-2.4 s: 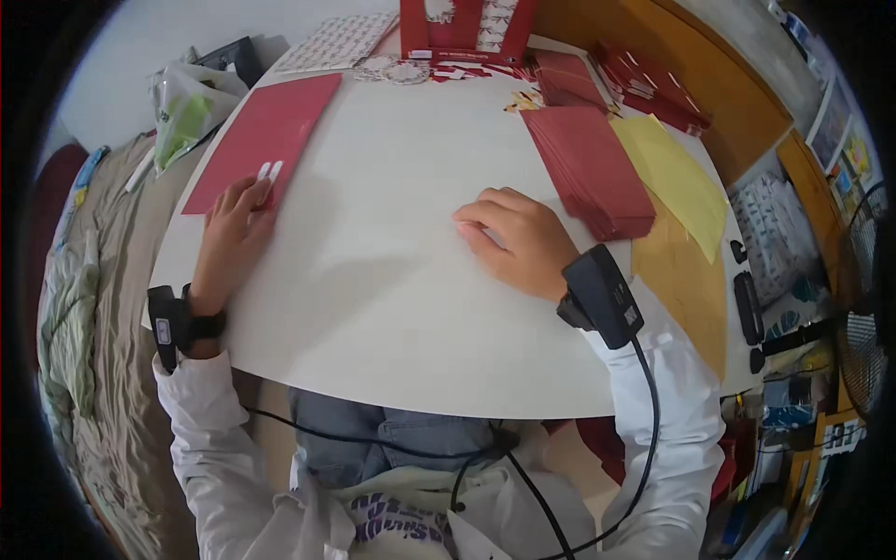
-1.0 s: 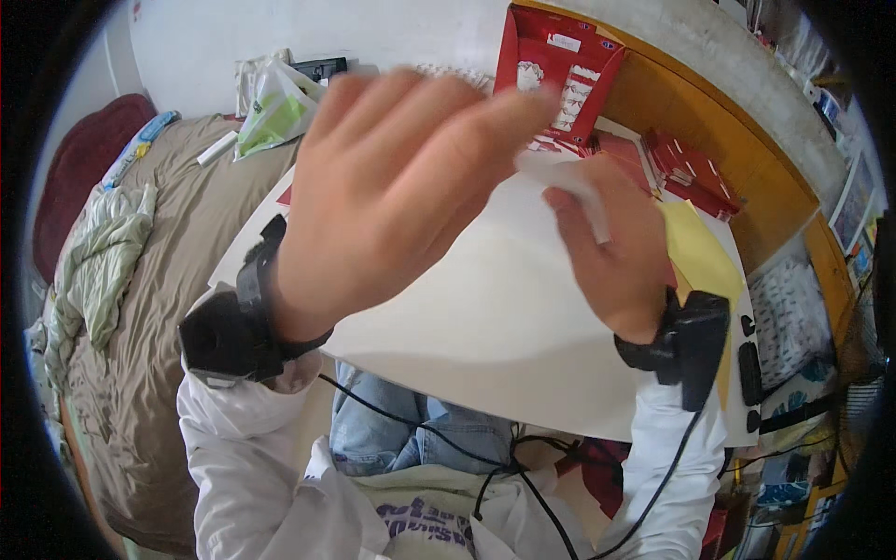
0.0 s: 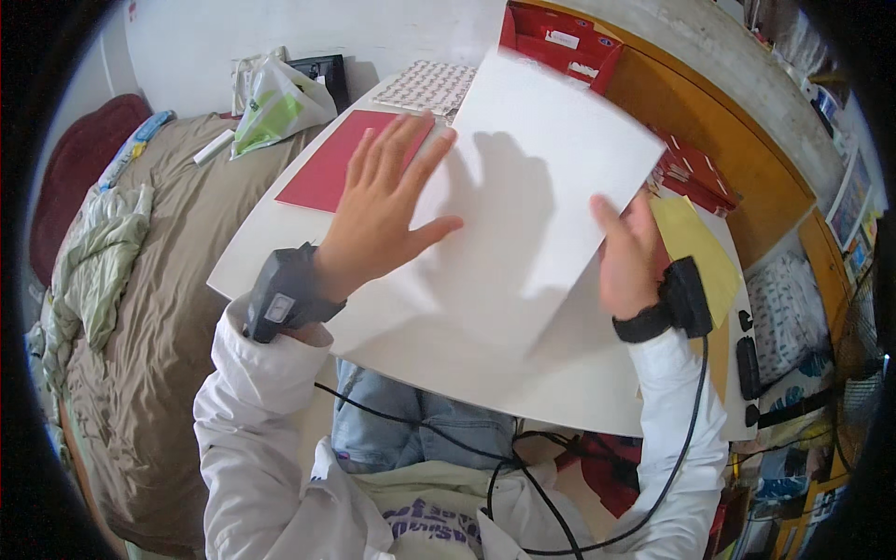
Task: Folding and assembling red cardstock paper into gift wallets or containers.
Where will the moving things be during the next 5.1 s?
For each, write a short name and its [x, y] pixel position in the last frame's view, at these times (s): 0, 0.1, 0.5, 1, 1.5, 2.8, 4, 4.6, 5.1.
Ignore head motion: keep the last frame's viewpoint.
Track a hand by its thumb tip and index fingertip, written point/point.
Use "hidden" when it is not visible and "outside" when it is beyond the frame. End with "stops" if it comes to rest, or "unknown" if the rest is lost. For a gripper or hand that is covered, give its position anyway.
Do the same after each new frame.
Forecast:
pinkish-red card sheet with two slots and white back: [529, 196] [543, 125] [424, 193] [363, 158] [357, 164] stops
glossy dark red die-cut money wallets card: [696, 168] [696, 168] [696, 168] [696, 168] [696, 168] [687, 148] [544, 283] [478, 237] [473, 238]
left hand: [450, 220]/[454, 132] [422, 197]/[404, 110] [372, 202]/[402, 163] [327, 216]/[342, 186] [326, 216]/[319, 200] [320, 213]/[319, 185] [409, 344]/[424, 273] [516, 423]/[534, 404] [515, 512]/[541, 506]
right hand: [590, 199]/[593, 175] [605, 160]/[612, 138] [506, 205]/[500, 185] [652, 223]/[651, 189] [702, 199]/[702, 176] [695, 183]/[698, 176] [609, 348]/[605, 324] [558, 316]/[535, 293] [529, 275]/[517, 265]

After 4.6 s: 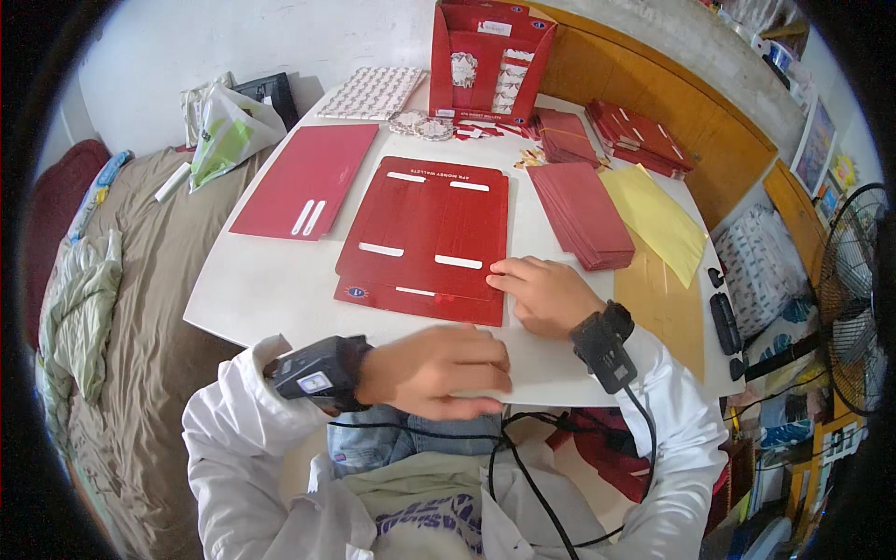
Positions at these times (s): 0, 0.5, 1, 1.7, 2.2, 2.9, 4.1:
left hand: [490, 409]/[505, 388] [508, 495]/[533, 485] [538, 493]/[546, 480] [609, 492]/[612, 484] [512, 455]/[520, 446] [581, 403]/[595, 401] [476, 267]/[510, 266]
right hand: [520, 299]/[494, 280] [486, 264]/[473, 256] [476, 246]/[462, 240] [495, 282]/[482, 273] [504, 275]/[491, 268] [505, 272]/[485, 265] [495, 275]/[483, 272]

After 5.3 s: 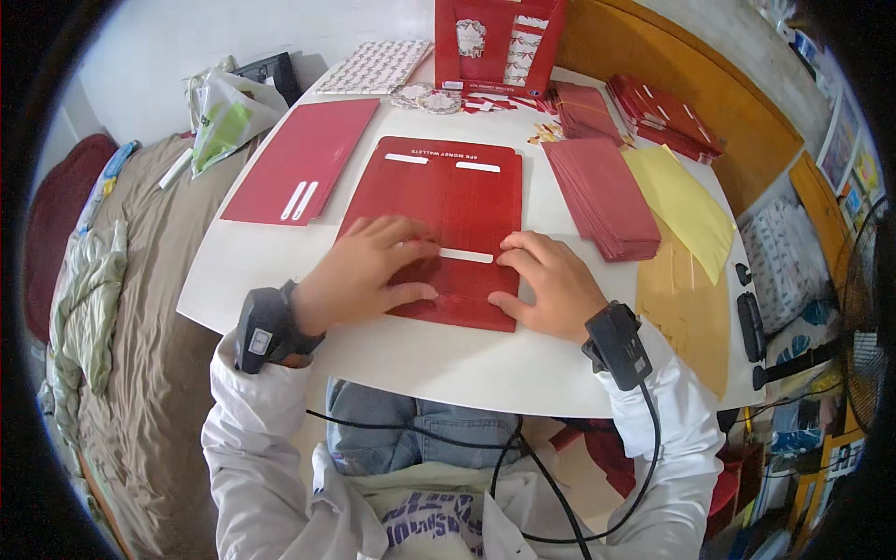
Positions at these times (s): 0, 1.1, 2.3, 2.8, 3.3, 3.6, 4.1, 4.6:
glossy dark red die-cut money wallets card: [441, 221] [442, 237] [444, 283] [450, 255] [450, 267] [447, 275] [450, 275] [447, 243]
left hand: [425, 309]/[437, 252] [405, 301]/[402, 280] [434, 341]/[432, 267] [430, 293]/[407, 233] [405, 298]/[407, 277] [402, 307]/[422, 267] [425, 339]/[450, 289] [424, 298]/[443, 252]
right hand: [493, 301]/[506, 264] [496, 295]/[496, 254] [513, 294]/[512, 271] [510, 287]/[511, 241] [523, 274]/[509, 246] [516, 273]/[513, 247] [513, 277]/[514, 240] [503, 306]/[508, 254]

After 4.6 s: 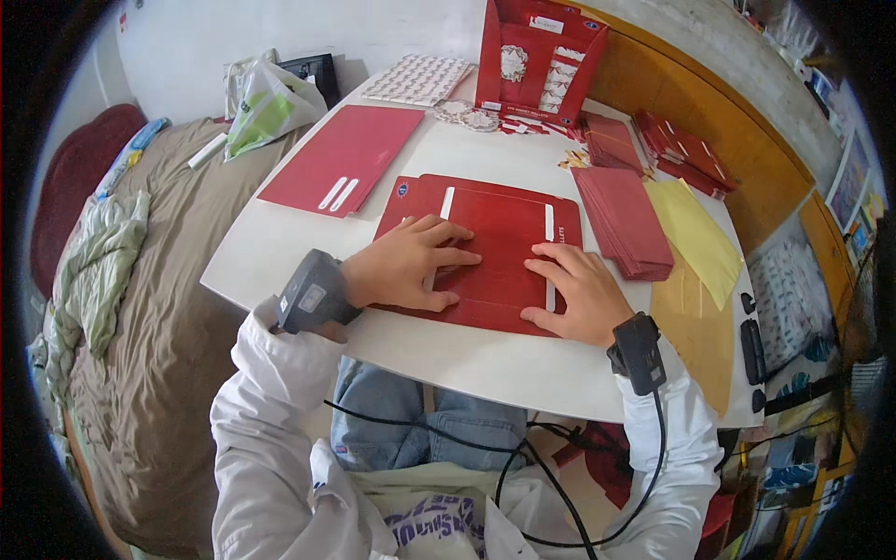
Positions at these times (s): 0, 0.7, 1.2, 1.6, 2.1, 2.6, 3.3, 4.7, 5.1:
left hand: [452, 299]/[473, 258] [444, 292]/[458, 267] [431, 276]/[447, 258] [422, 288]/[418, 258] [426, 285]/[410, 259] [427, 288]/[409, 258] [437, 282]/[416, 256] [433, 297]/[437, 254] [434, 298]/[437, 254]
right hand: [525, 313]/[533, 265] [531, 296]/[527, 275] [553, 289]/[541, 274] [550, 291]/[555, 271] [548, 296]/[561, 276] [547, 298]/[562, 276] [546, 280]/[550, 269] [545, 312]/[560, 286] [543, 312]/[561, 286]

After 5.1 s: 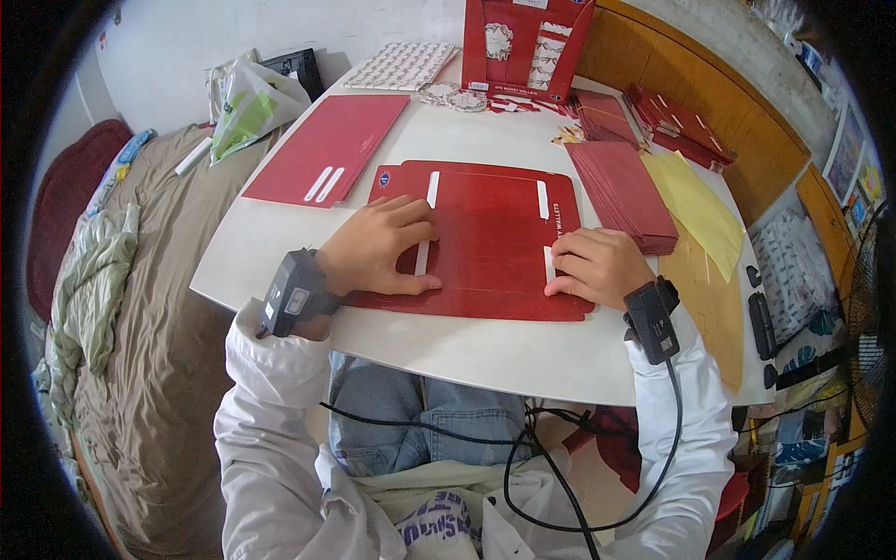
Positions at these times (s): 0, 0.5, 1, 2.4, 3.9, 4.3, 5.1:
left hand: [430, 286]/[431, 240] [435, 291]/[431, 239] [444, 297]/[432, 240] [512, 296]/[509, 256] [447, 234]/[479, 191] [444, 236]/[473, 220] [449, 256]/[477, 234]
right hand: [545, 295]/[562, 266] [543, 294]/[563, 268] [544, 288]/[561, 264] [532, 282]/[528, 247] [536, 237]/[535, 210] [539, 242]/[531, 225] [531, 252]/[502, 239]

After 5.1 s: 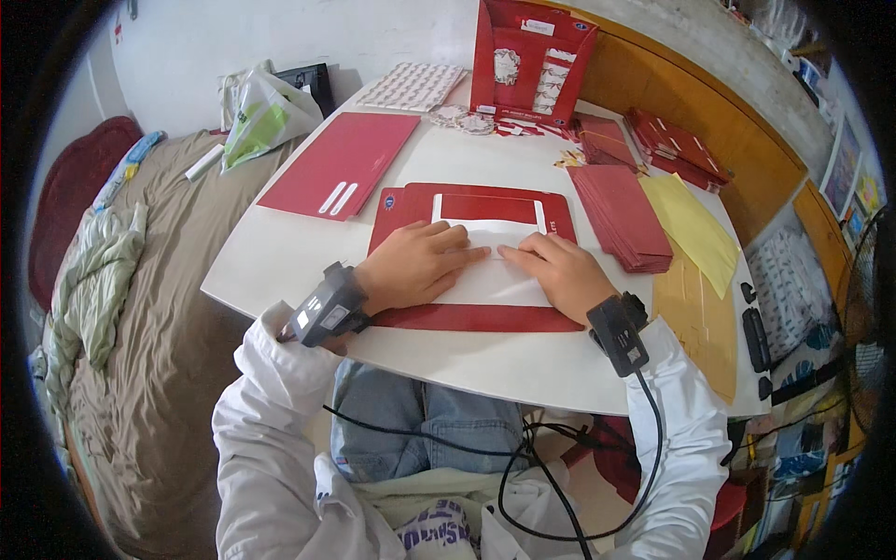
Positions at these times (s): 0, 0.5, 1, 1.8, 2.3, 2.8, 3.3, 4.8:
left hand: [455, 272]/[482, 251] [453, 276]/[483, 253] [448, 273]/[461, 261] [453, 275]/[472, 258] [454, 280]/[478, 253] [454, 281]/[483, 245] [456, 283]/[479, 254] [456, 280]/[461, 267]
right hand: [533, 270]/[506, 257] [530, 272]/[498, 259] [535, 269]/[521, 256] [518, 286]/[513, 260] [513, 291]/[505, 255] stops

